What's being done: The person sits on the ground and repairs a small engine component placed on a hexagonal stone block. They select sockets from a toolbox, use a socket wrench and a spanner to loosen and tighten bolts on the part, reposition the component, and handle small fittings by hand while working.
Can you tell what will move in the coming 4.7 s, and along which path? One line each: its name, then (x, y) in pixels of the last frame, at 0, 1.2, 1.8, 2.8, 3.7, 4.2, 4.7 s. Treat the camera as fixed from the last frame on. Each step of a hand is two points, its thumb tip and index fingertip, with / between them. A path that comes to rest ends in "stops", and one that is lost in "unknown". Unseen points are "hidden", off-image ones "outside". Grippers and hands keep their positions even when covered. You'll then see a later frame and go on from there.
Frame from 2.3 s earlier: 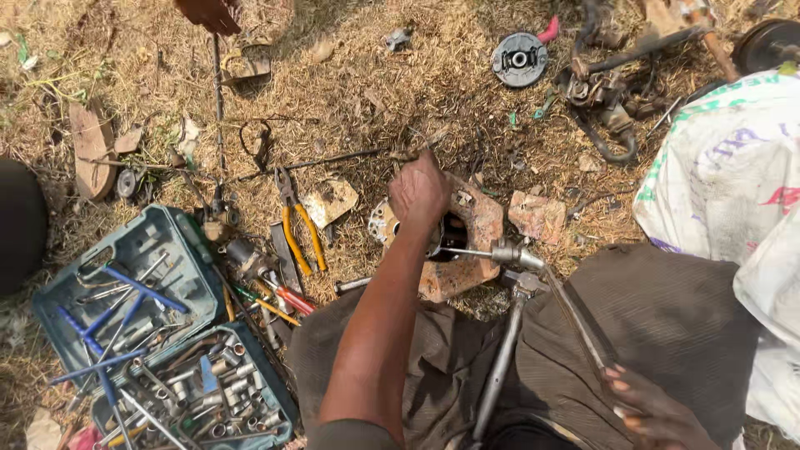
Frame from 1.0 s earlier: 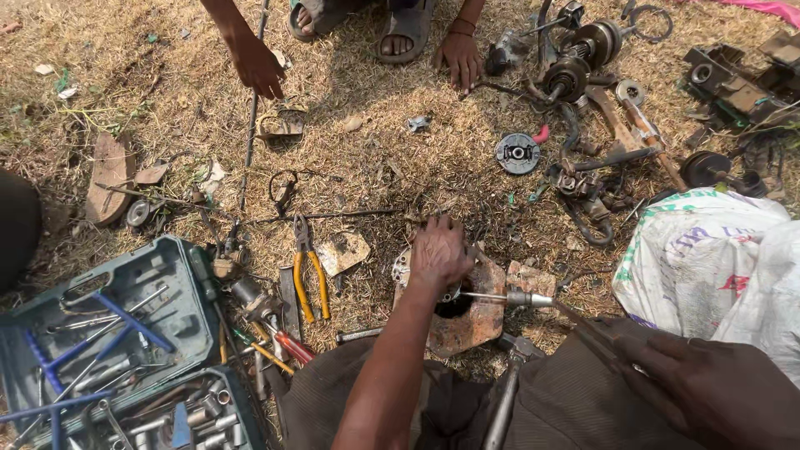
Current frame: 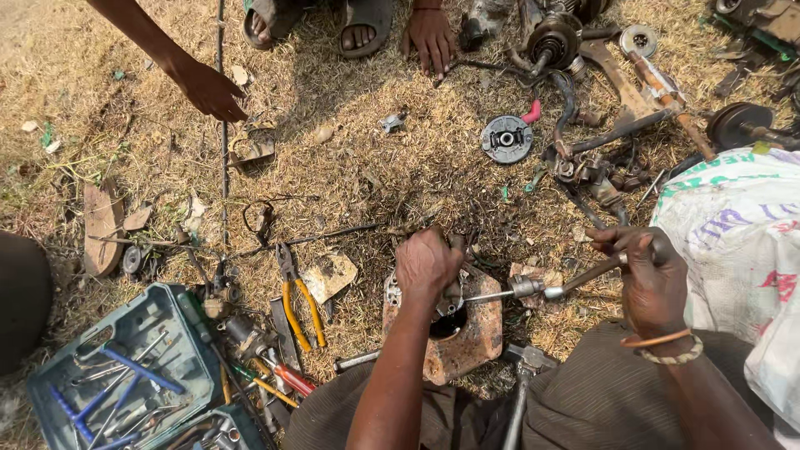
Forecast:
long bent metal socket wrench: (590, 274) (603, 233) (587, 222) (601, 234) (613, 333) (654, 309) (621, 431)
left hand: (456, 239)/(443, 255) (442, 236)/(431, 254) (447, 232)/(435, 252) (459, 237)/(449, 252) (463, 240)/(448, 245) (464, 277)/(445, 248) (469, 283)/(452, 251)
right hand: (628, 237)/(613, 244) (676, 120)/(649, 120) (636, 110)/(617, 133) (642, 108)/(625, 135) (703, 332)/(676, 314) (736, 296)/(694, 296) outside/(693, 441)

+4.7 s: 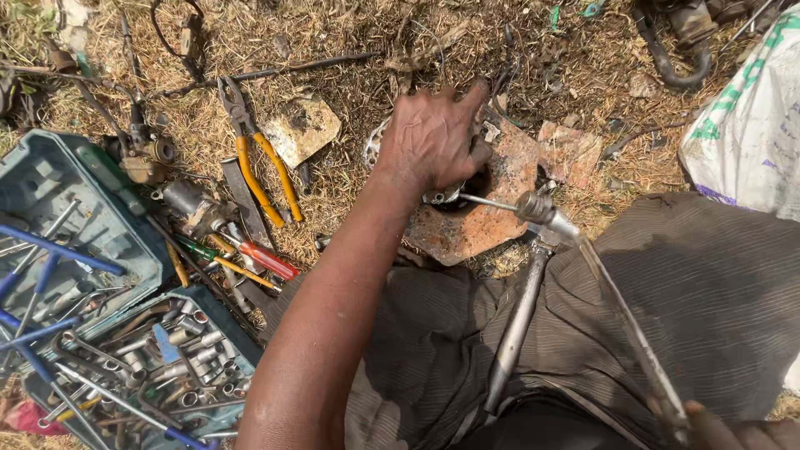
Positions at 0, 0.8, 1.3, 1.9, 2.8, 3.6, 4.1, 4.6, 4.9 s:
long bent metal socket wrench: (615, 304) (577, 250) (586, 231) (592, 220) outside outside outside (786, 12) (780, 27)
small metal engine part with long stud: (422, 165) (414, 168) (413, 169) (427, 139) (501, 168) (497, 154) (501, 137) (501, 129) (487, 134)
left hand: (488, 145)/(467, 101) (458, 120)/(424, 65) (453, 121)/(430, 88) (442, 220)/(453, 116) (515, 222)/(512, 121) (512, 195)/(499, 131) (545, 151)/(504, 110) (526, 103)/(493, 124) (518, 93)/(481, 115)
right hand: (726, 333)/(688, 313) (564, 352)/(594, 309) (582, 275)/(571, 263) (591, 248)/(575, 236) outside/(797, 159) outside unknown

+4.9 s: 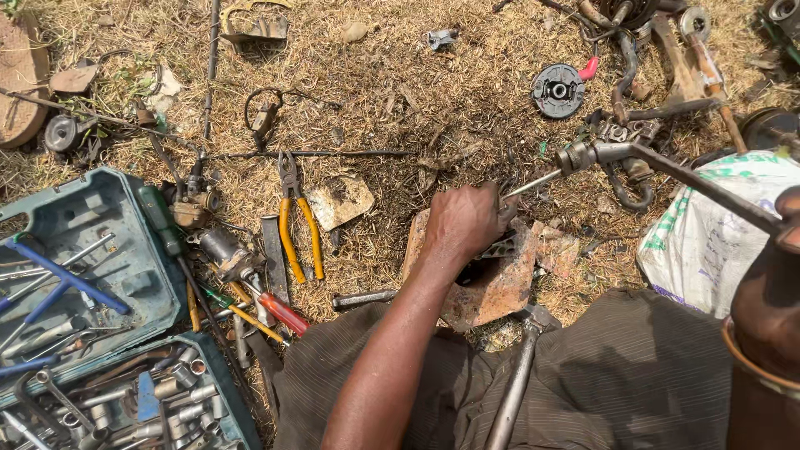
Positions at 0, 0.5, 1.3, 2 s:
long bent metal socket wrench: (694, 181) (624, 200) (580, 198) (614, 195)
small metal engine part with long stud: (490, 228) (467, 231) (469, 258) (470, 275)
left hand: (517, 199)/(485, 213) (487, 207)/(457, 221) (491, 256)/(467, 259) (494, 272)/(470, 259)
right hand: outside/(769, 218) (726, 267)/(713, 261) (559, 157)/(565, 163) (596, 121)/(607, 128)

